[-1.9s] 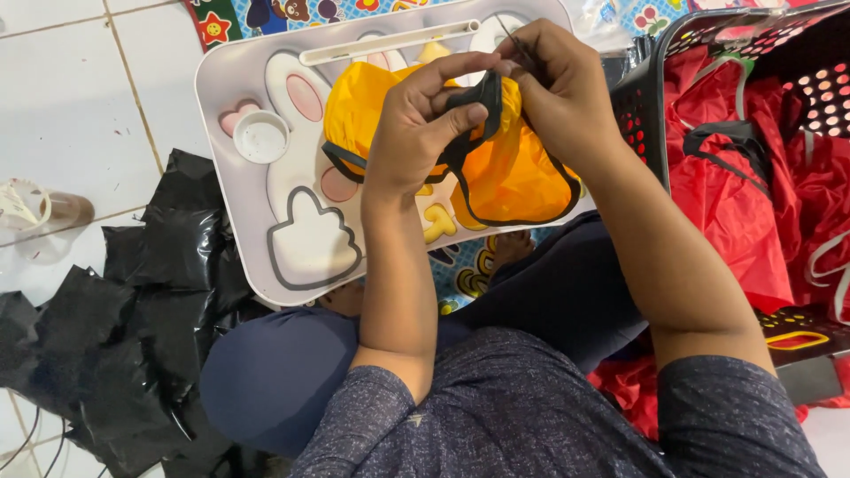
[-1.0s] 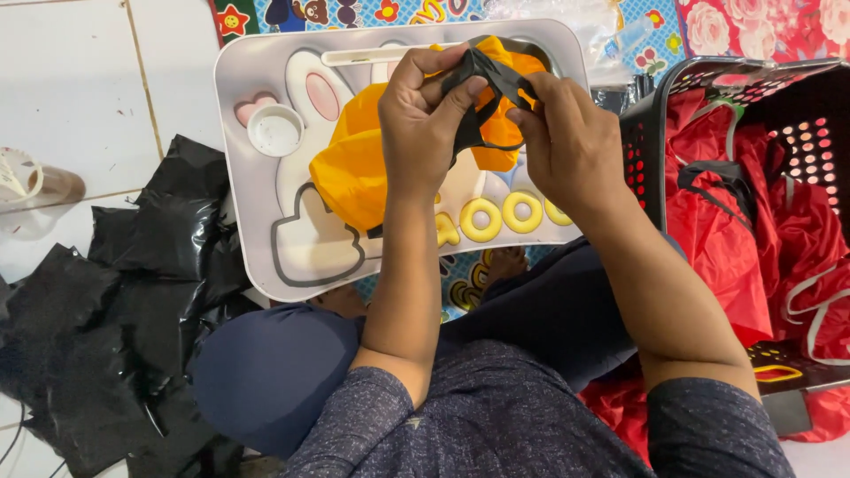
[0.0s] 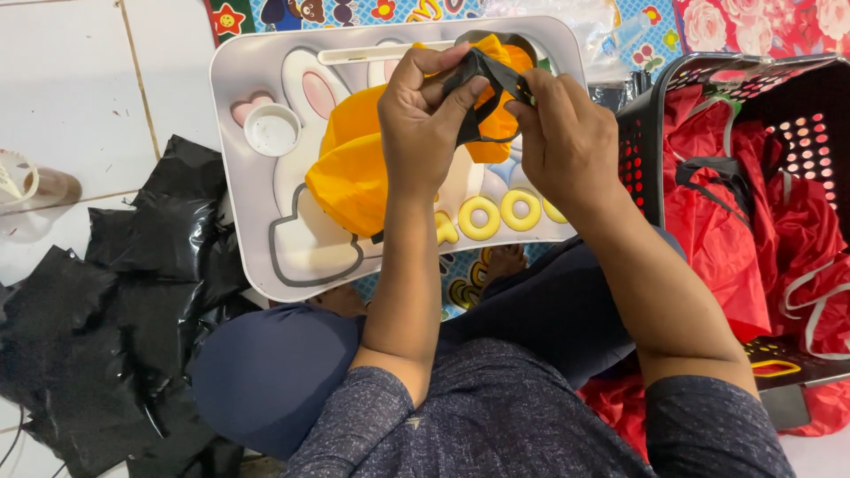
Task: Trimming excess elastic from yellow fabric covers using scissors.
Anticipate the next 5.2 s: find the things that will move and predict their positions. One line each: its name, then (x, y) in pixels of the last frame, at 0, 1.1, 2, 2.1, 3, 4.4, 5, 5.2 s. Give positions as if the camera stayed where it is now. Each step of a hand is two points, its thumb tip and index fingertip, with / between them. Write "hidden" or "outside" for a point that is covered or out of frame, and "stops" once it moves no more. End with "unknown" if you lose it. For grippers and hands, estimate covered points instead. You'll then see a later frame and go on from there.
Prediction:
yellow fabric cover with black elastic: (363, 153) (364, 158) (363, 159) (364, 160) (366, 157) (368, 164) stops
small black thread snips: (511, 82) (521, 83) (529, 87) (524, 86) (542, 82) (482, 170) stops
pink-handled scissors: hidden hidden hidden hidden hidden (573, 127) (575, 124) (591, 112)
left hand: (482, 86)/(461, 59) (479, 82)/(466, 46) (482, 84)/(470, 55) (483, 84)/(471, 53) (492, 87)/(478, 53) (450, 70)/(425, 39) (444, 70)/(428, 45) (442, 72)/(426, 56)
right hand: (518, 98)/(524, 78) (522, 105)/(536, 79) (524, 102)/(540, 79) (520, 104)/(537, 80) (527, 97)/(545, 75) (582, 138)/(592, 138) (595, 164)/(598, 170) (603, 121)/(634, 137)

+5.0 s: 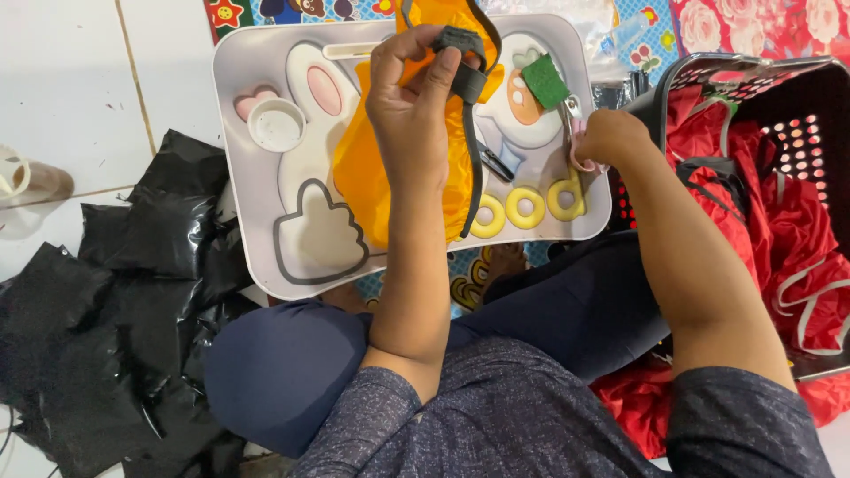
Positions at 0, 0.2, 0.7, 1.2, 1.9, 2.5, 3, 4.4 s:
yellow fabric cover with black elastic: (379, 159) (372, 158) (450, 154) (441, 161) (428, 161) stops
pink-handled scissors: (574, 119) (590, 108) (637, 47) (523, 84) (519, 83) (541, 63) (536, 87) (503, 84)
left hand: (453, 59)/(437, 34) (451, 61)/(435, 46) (449, 63)/(431, 49) (440, 68)/(423, 57) (429, 71)/(412, 59) (434, 70)/(422, 47) (431, 70)/(417, 48) (404, 62)/(393, 50)
right hand: (594, 159)/(597, 166) (602, 117)/(632, 133) (632, 92)/(655, 79) (534, 147)/(560, 109) (544, 140)/(561, 117) (544, 130)/(568, 110) (550, 126)/(575, 132) (510, 143)/(537, 110)

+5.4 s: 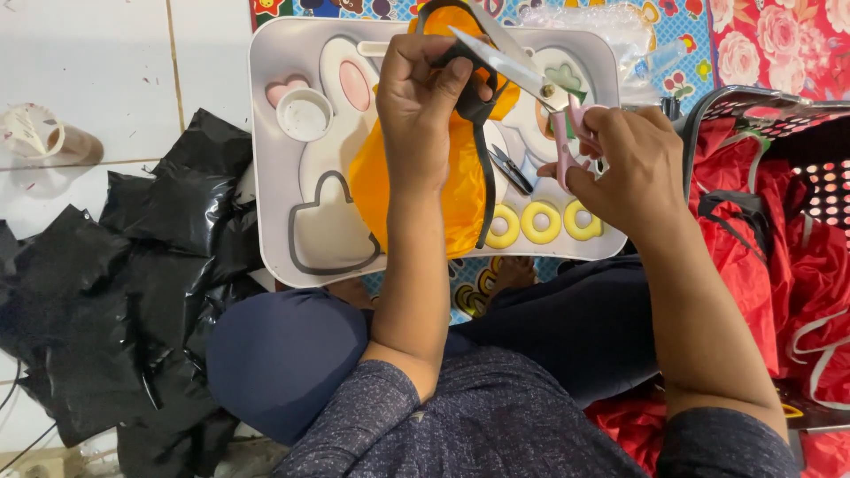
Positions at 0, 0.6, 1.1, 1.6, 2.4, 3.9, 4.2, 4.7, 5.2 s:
yellow fabric cover with black elastic: (461, 162) (458, 161) (445, 172) (450, 176) (463, 178) (520, 193) (521, 214) (527, 213) (516, 222)
small black thread snips: (510, 169) (510, 169) (510, 169) (510, 169) (510, 169) (597, 91) (601, 103) (563, 110) (544, 131)
pink-handled scissors: (551, 94) (568, 90) (550, 95) (577, 81) (532, 118) hidden (575, 109) stops
left hand: (466, 70)/(450, 52) (467, 70)/(453, 50) (458, 62)/(452, 49) (457, 66)/(447, 40) (463, 78)/(466, 43) (523, 98)/(516, 99) (503, 125)/(508, 123) (493, 139)/(485, 137) (497, 151)/(494, 148)
right hand: (551, 156)/(584, 125) (553, 155)/(595, 126) (582, 152)/(591, 132) (585, 133)/(605, 124) (516, 161)/(533, 151) (576, 98)/(573, 97) (565, 105)/(567, 94) (536, 129)/(537, 128) (518, 147)/(514, 134)

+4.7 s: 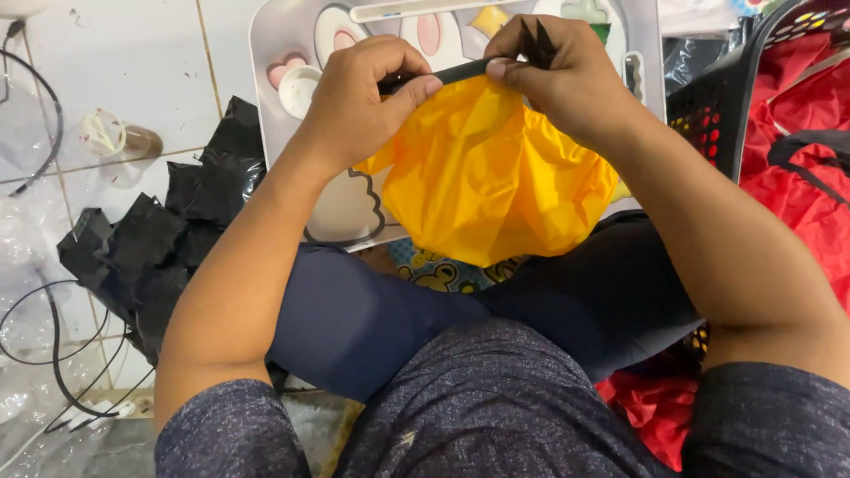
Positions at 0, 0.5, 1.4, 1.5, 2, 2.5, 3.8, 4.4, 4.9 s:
yellow fabric cover with black elastic: (489, 166) (474, 177) (474, 176) (474, 168) (449, 168) (470, 174) (476, 177) (482, 169) (477, 176)
small black thread snips: (537, 44) (514, 71) (513, 83) (528, 66) (540, 51) (507, 70) (489, 75) (507, 52) (495, 77)
left hand: (431, 85)/(424, 84) (437, 98)/(434, 95) (425, 101)/(409, 89) (421, 92)/(402, 85) (359, 39)/(341, 65) (430, 94)/(419, 88) (425, 102)/(420, 93) (416, 95)/(414, 88) (424, 104)/(424, 94)
right hand: (493, 69)/(493, 67) (471, 92)/(463, 77) (470, 97)/(468, 95) (483, 80)/(478, 78) (493, 68)/(494, 67) (469, 88)/(463, 89) (461, 97)/(456, 94) (471, 83)/(469, 80) (459, 95)/(454, 90)

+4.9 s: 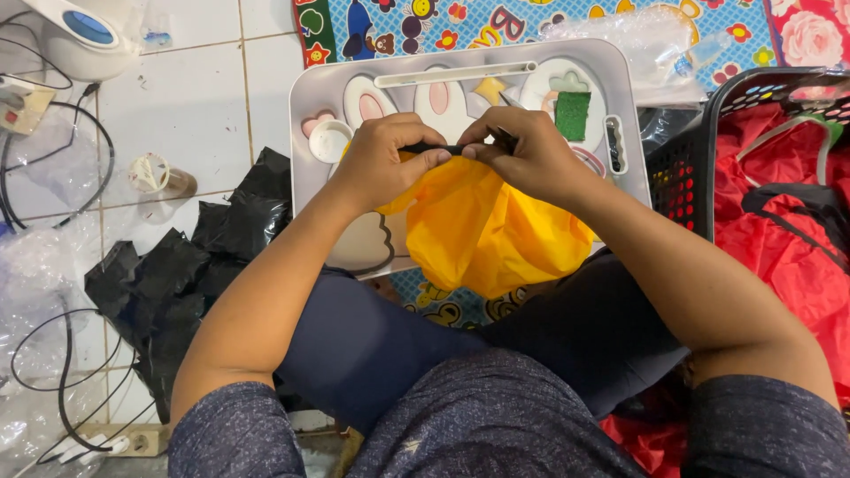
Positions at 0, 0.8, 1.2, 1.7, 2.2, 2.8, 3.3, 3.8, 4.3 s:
yellow fabric cover with black elastic: (486, 219) (485, 206) (484, 216) (475, 194) (484, 206) (443, 192) stops
small black thread snips: (503, 138) (539, 108) (515, 134) (560, 94) (520, 128) (572, 93) (557, 115) (526, 176) (552, 142)
left hand: (442, 158)/(443, 150) (424, 141)/(427, 145) (440, 153)/(439, 154) (403, 124)/(403, 137) (432, 143)/(430, 146) (420, 140)/(390, 135) (411, 143)/(416, 135) (399, 123)/(379, 149) (403, 123)/(402, 120)
right hand: (472, 152)/(467, 148) (500, 127)/(499, 129) (478, 144)/(479, 144) (518, 105)/(517, 107) (477, 134)/(470, 111) (526, 100)/(525, 105) (513, 118)/(514, 119) (511, 132)/(532, 145) (515, 124)/(520, 121)

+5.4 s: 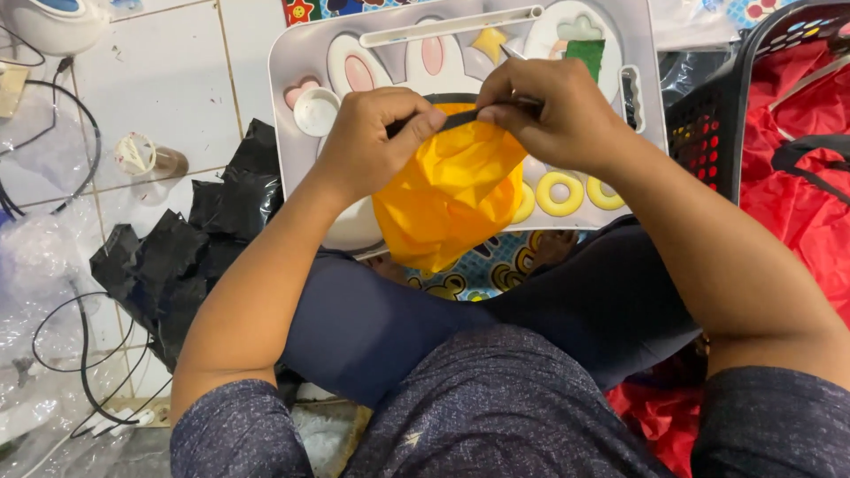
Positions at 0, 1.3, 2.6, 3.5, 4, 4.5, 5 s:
yellow fabric cover with black elastic: (449, 179) (432, 186) (446, 158) (452, 155) (443, 158) (423, 170) (436, 178)
small black thread snips: (527, 104) (514, 132) (560, 56) (589, 48) (575, 60) (528, 115) (515, 111)
left hand: (440, 117)/(435, 126) (435, 134)/(440, 126) (418, 116)/(410, 116) (420, 123)/(412, 109) (424, 116)/(416, 105) (434, 131)/(428, 111) (434, 131)/(420, 115)
right hand: (493, 111)/(491, 105) (481, 140)/(472, 114) (519, 62)/(523, 59) (544, 51)/(546, 50) (528, 65)/(534, 59) (483, 111)/(477, 88) (482, 112)/(478, 110)

